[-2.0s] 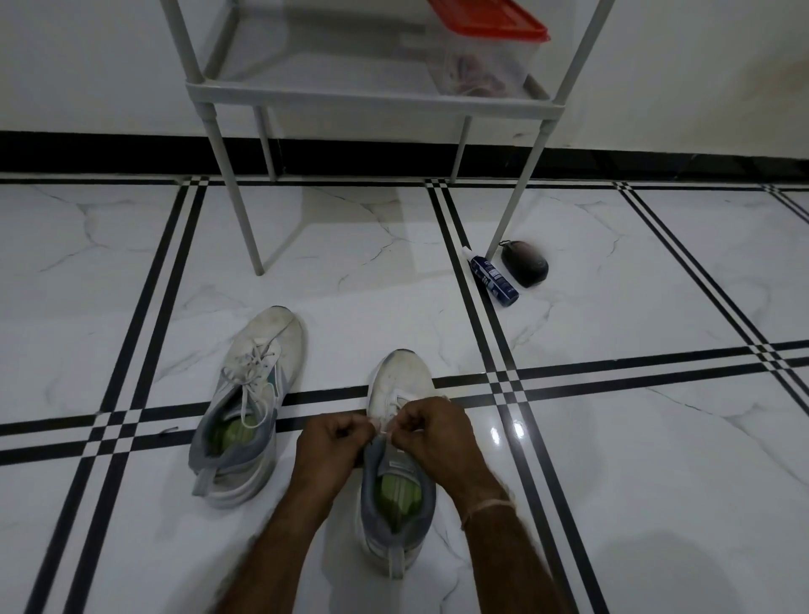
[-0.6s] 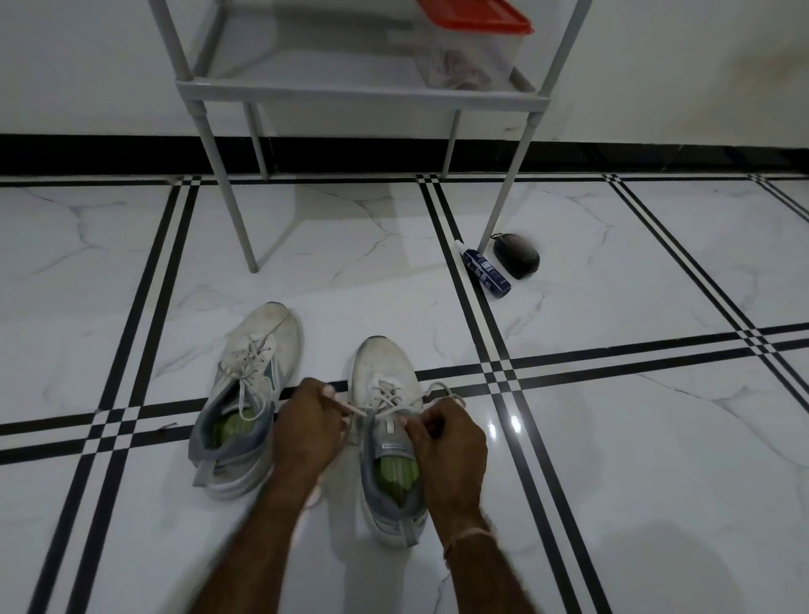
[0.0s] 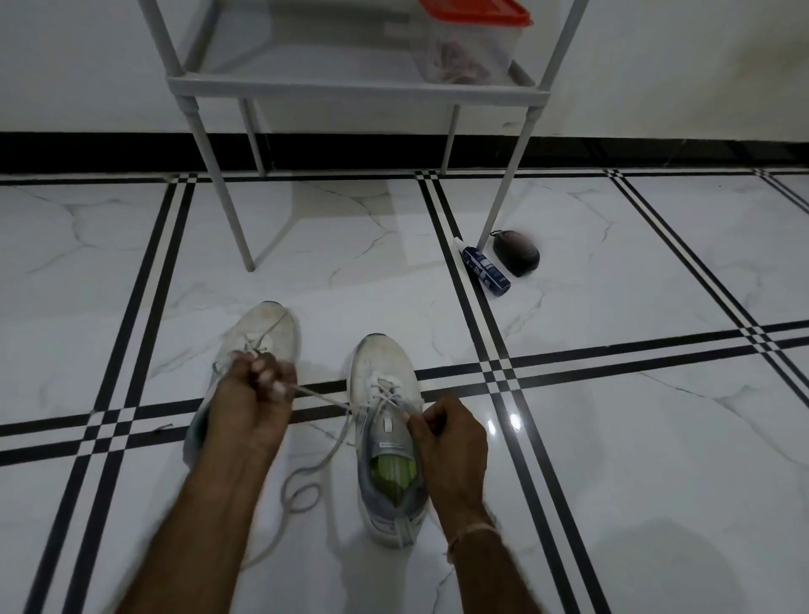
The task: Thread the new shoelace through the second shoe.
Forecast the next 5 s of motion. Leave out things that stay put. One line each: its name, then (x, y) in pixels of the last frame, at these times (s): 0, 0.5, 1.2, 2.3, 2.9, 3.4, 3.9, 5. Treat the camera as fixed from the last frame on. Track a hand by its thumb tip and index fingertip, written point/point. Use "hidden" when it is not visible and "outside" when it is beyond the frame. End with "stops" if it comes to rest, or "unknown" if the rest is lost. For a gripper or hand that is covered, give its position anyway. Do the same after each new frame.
white shoelace: (341, 408) (352, 408) (363, 412) (384, 387) (377, 370) (368, 362) (369, 394) (387, 388)
left hand: (267, 349)/(263, 354) (288, 383)/(294, 392) (353, 425)/(351, 420) (387, 331)/(403, 358) (341, 339)/(346, 355) (361, 342)/(366, 334) (360, 353)/(362, 354) (393, 410)/(390, 417)
right hand: (410, 413)/(424, 422) (406, 408)/(418, 417) (382, 400)/(387, 388) (393, 345)/(398, 385) (428, 354)/(418, 365) (372, 356)/(367, 352) (379, 383)/(394, 369) (412, 407)/(399, 410)

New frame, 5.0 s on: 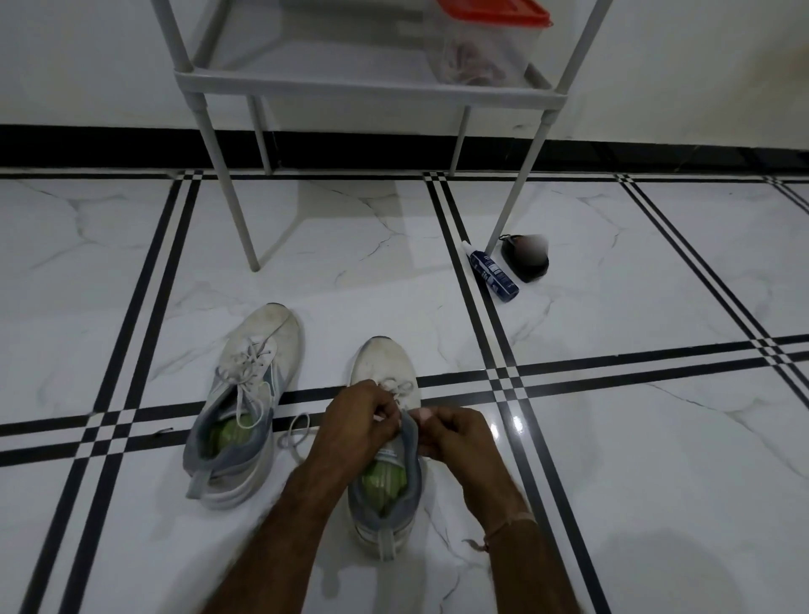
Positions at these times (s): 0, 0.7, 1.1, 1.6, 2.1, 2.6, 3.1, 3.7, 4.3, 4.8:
white shoelace: (393, 395) (386, 402) (400, 406) (395, 409) (390, 403) (390, 394) (385, 405) (381, 410) (392, 395) (388, 410)
left hand: (399, 418)/(396, 425) (391, 421)/(371, 392) (385, 426)/(371, 412) (370, 433)/(359, 442) (386, 427)/(369, 415) (392, 381)/(398, 399) (381, 417)/(358, 422) (363, 431)/(365, 432) (360, 422)/(363, 432) (347, 413)/(350, 429)
right hand: (419, 415)/(404, 418) (414, 417)/(420, 417) (459, 359)/(460, 367) (475, 384)/(468, 396) (416, 377)/(414, 382) (376, 403)/(388, 364) (399, 400)/(399, 394) (379, 417)/(385, 416) (372, 419)/(378, 422) (394, 416)/(420, 411)

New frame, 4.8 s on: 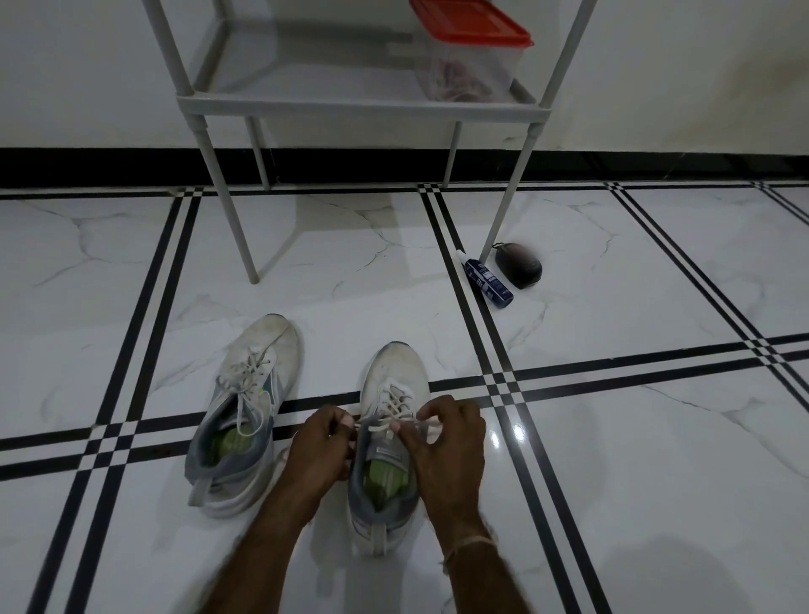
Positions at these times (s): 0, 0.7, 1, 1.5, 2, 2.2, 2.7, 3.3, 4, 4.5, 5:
white shoelace: (386, 415) (383, 411) (356, 416) (355, 419) (376, 405) (373, 398) (380, 411) (371, 401) (405, 383) (397, 389) (394, 400)
left hand: (345, 419)/(349, 436) (363, 412)/(351, 423) (343, 375)/(337, 380) (282, 372)/(291, 376) (360, 410)/(370, 418) (356, 413)/(366, 402) (363, 420)/(362, 443) (369, 394)/(388, 397) (401, 374)/(410, 381) (394, 376)/(396, 384) (391, 390)/(383, 383)
right hand: (391, 421)/(417, 416) (393, 429)/(413, 429) (393, 429)/(412, 429) (393, 427)/(411, 430) (381, 391)/(385, 384) (369, 415)/(370, 419) (386, 438)/(406, 430) (368, 414)/(372, 405) (407, 381)/(401, 382) (398, 385)/(393, 386) (407, 401)/(401, 403)

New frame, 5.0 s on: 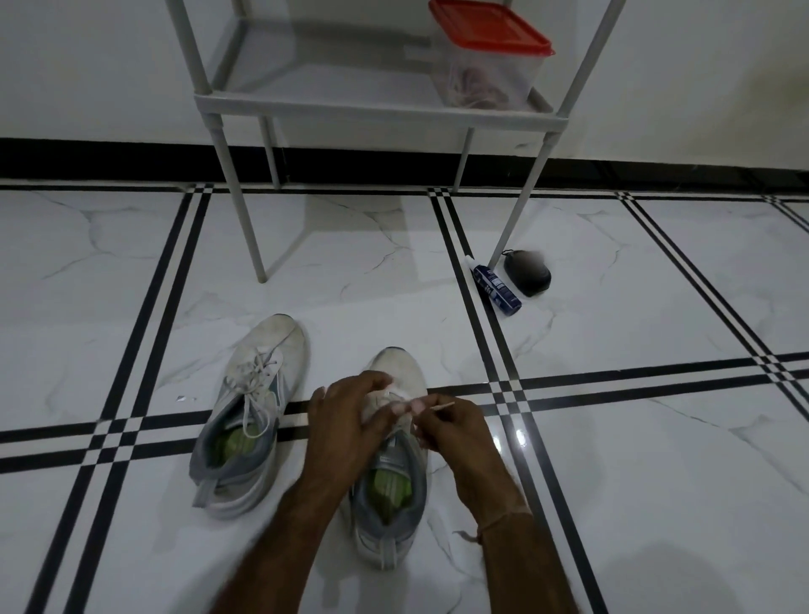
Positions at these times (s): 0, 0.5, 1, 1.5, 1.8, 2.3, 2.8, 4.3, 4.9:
white shoelace: (402, 408) (405, 416) (392, 418) (396, 419) (401, 416) (398, 416) (388, 418) (394, 406) (398, 383)
left hand: (400, 398)/(391, 390) (409, 411)/(408, 411) (397, 431)/(392, 429) (407, 441)/(403, 443) (408, 439)/(399, 441) (398, 438)/(390, 435) (401, 443)/(363, 408) (378, 415)/(366, 445) (403, 395)/(416, 403)
right hand: (415, 409)/(408, 411) (410, 417)/(409, 412) (416, 443)/(412, 439) (416, 444)/(407, 440) (420, 450)/(414, 449) (409, 443)/(415, 443) (406, 439)/(416, 444) (399, 413)/(400, 450) (406, 352)/(395, 365)

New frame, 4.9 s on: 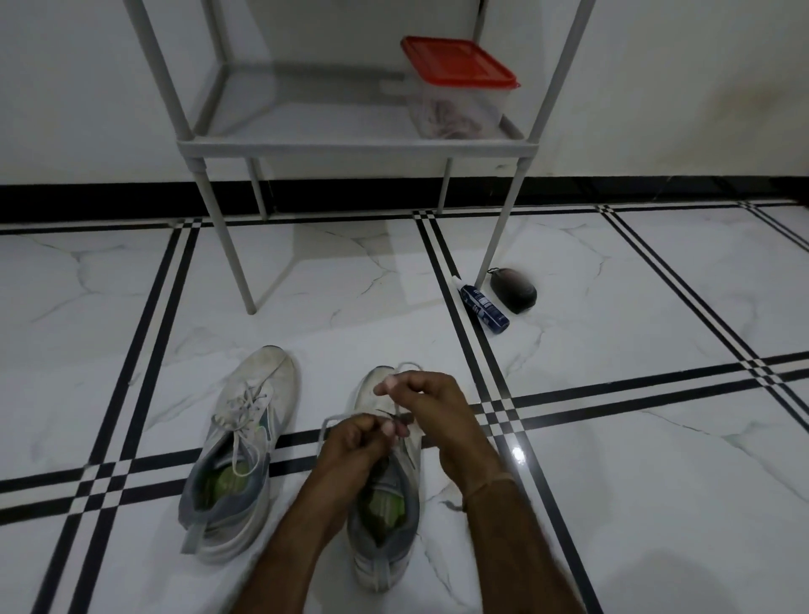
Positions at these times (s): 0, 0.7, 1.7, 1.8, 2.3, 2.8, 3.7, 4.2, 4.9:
white and grey sneaker: (386, 477) (386, 477) (382, 464) (383, 463) (383, 464) (385, 462) (373, 441) stops
white shoelace: (387, 410) (391, 425) (388, 423) (388, 422) (399, 421) (382, 412) (382, 427) (372, 432) (377, 379)
left hand: (392, 423)/(406, 430) (386, 427)/(387, 444) (379, 415)/(389, 427) (373, 418)/(383, 428) (370, 418)/(378, 429) (380, 416)/(391, 424) (343, 414)/(361, 417) (323, 427)/(326, 424) (344, 294)/(367, 307)
right hand: (393, 380)/(382, 393) (391, 451)/(404, 436) (405, 424)/(402, 432) (424, 409)/(412, 422) (453, 373)/(455, 404) (383, 413)/(396, 456) (418, 405)/(400, 416) (439, 422)/(434, 428) (401, 285)/(381, 299)

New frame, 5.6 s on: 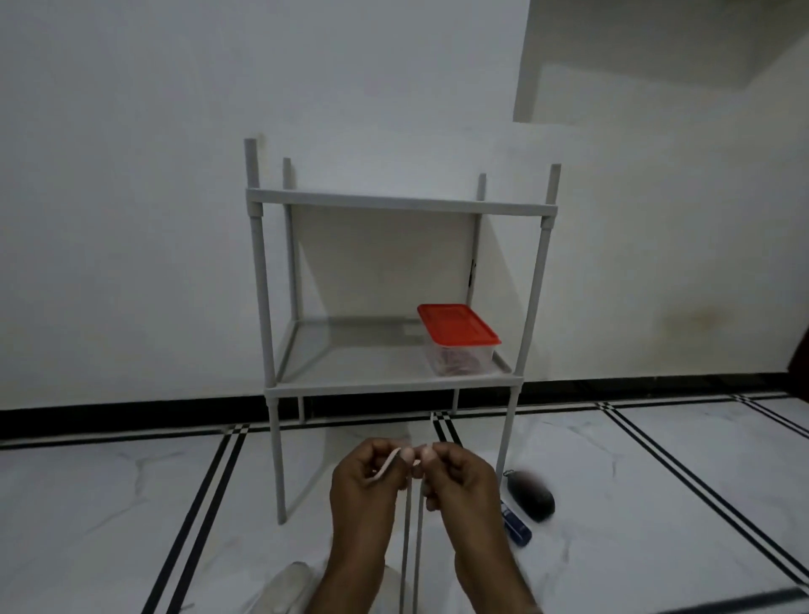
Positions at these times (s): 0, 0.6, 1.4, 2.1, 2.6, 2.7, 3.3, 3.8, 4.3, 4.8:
white shoelace: (412, 506) (392, 587) outside outside outside outside outside outside outside outside
left hand: (410, 451)/(412, 453) (378, 490)/(393, 500) (391, 598)/(398, 596) outside outside outside outside outside outside outside
right hand: (425, 449)/(412, 459) (428, 506)/(420, 502) outside outside outside outside outside outside outside outside

